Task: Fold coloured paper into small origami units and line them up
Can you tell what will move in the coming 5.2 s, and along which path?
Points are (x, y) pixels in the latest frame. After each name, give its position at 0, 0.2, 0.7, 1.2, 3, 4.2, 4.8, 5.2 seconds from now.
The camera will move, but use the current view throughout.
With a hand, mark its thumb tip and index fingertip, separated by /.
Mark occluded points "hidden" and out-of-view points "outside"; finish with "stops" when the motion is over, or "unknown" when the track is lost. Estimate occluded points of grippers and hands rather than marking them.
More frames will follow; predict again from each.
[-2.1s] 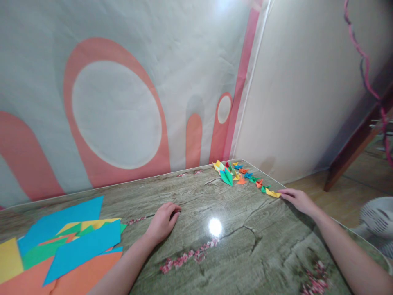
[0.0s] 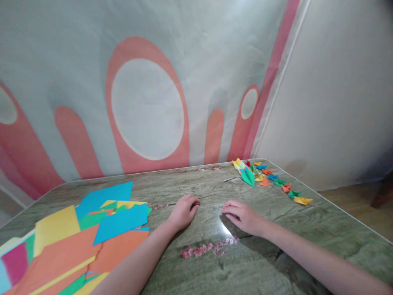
yellow rectangular paper sheet: (92, 285) (92, 285) (92, 285) (91, 292) (164, 236) (80, 247) stops
left hand: (197, 206)/(201, 206) (194, 205)/(198, 203) (151, 228)/(157, 216) outside (142, 217)/(141, 207) outside unknown
right hand: (229, 215)/(222, 214) (202, 223)/(195, 224) (201, 224)/(192, 223) (200, 224)/(193, 224) (200, 221)/(193, 221) (206, 212)/(200, 214) (204, 213)/(199, 216) (203, 213)/(200, 218)

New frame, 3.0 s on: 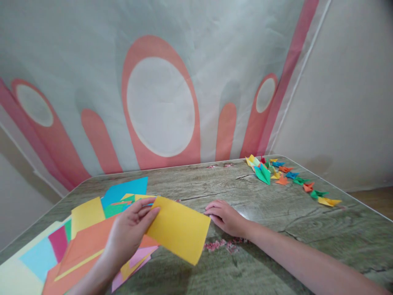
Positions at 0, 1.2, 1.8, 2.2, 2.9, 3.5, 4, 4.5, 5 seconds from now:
yellow rectangular paper sheet: (178, 229) (121, 221) stops
stack of pink and green papers: outside outside outside outside (139, 216) (144, 211) (141, 216) stops
left hand: (157, 210)/(156, 201) outside/(37, 287) unknown
right hand: (212, 217)/(205, 217) (217, 208)/(212, 210) (215, 209)/(211, 212) (214, 209)/(211, 214) (214, 210)/(210, 214) (213, 209)/(211, 215) stops

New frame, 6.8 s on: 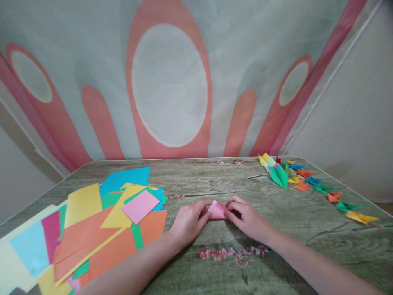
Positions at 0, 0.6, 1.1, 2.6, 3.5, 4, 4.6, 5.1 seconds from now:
left hand: (210, 214)/(213, 205) (212, 218)/(217, 214) (212, 216)/(217, 213) (214, 219)/(217, 216) (214, 219)/(216, 215) (214, 219)/(217, 215) (214, 220)/(218, 213) (215, 221)/(221, 212)
right hand: (227, 212)/(228, 217) (224, 207)/(226, 211) (226, 207)/(225, 210) (224, 219)/(219, 213) stops

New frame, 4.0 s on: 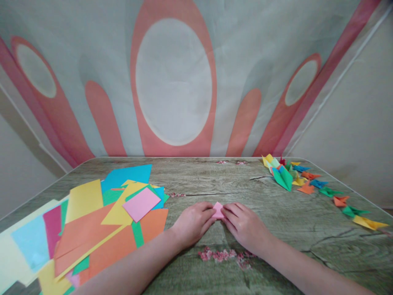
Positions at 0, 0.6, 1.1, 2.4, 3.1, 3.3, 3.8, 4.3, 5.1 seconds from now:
small pink paper square: (218, 211) (219, 211) (220, 211) (217, 201) (217, 201) (217, 201) (217, 201) (220, 203) (217, 201)
left hand: (216, 219)/(219, 215) (215, 220)/(220, 213) (216, 221)/(223, 213) (217, 217)/(220, 204) (218, 219)/(218, 205) (218, 219)/(218, 205) (219, 222)/(219, 209) (218, 223)/(219, 209) (221, 229)/(222, 208)
right hand: (224, 219)/(221, 214) (225, 219)/(221, 215) (224, 218)/(222, 215) (223, 216)/(219, 207) (221, 221)/(218, 210) (222, 222)/(218, 211) (222, 221)/(220, 211) (231, 217)/(233, 212) (228, 213)/(221, 208)

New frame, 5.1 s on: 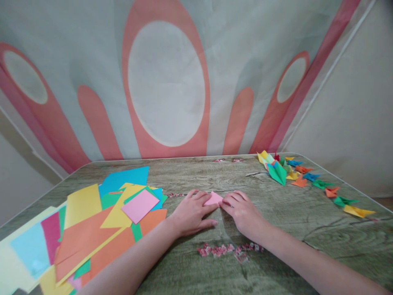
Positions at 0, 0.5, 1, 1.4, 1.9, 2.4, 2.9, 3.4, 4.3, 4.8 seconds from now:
small pink paper square: (214, 199) (213, 200) (214, 201) (214, 201) (213, 200) (213, 199) (214, 198) (217, 198) (221, 192) (222, 194)
left hand: (218, 226)/(219, 205) (212, 223)/(209, 211) (208, 224)/(202, 213) (206, 219)/(203, 214) (205, 209)/(205, 201) (216, 206)/(212, 197) (213, 208)/(211, 192) (216, 204)/(217, 201) (214, 196)/(212, 206) (214, 197)/(213, 207)
right hand: (226, 210)/(219, 205) (226, 210)/(220, 206) (232, 207)/(228, 207) (235, 208)/(234, 211) (225, 204)/(227, 199) (222, 202)/(224, 200) (224, 199)/(224, 201) (224, 197)/(222, 198) (230, 191)/(228, 183) (229, 193)/(227, 192)

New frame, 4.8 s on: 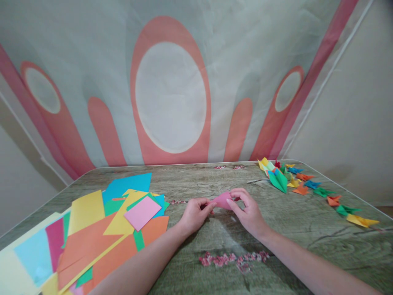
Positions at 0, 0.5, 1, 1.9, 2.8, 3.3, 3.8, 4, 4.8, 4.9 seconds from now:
small pink paper square: (223, 201) (221, 205) (214, 207) (214, 208) (218, 203) stops
left hand: (216, 204)/(214, 214) (216, 202)/(217, 206) (208, 203)/(209, 187) (209, 205)/(213, 199) (212, 207)/(216, 208) (210, 204)/(212, 197) (216, 208)/(220, 203) (216, 210)/(223, 203) (212, 210)/(218, 204) (212, 210)/(219, 203)
right hand: (231, 200)/(229, 199) (228, 209)/(220, 208) (228, 211)/(220, 210) (224, 213)/(218, 213) (229, 209)/(228, 212) (226, 202)/(228, 208) (224, 200)/(227, 206) (224, 201)/(227, 206) (227, 204)/(224, 198) (227, 204)/(225, 198)

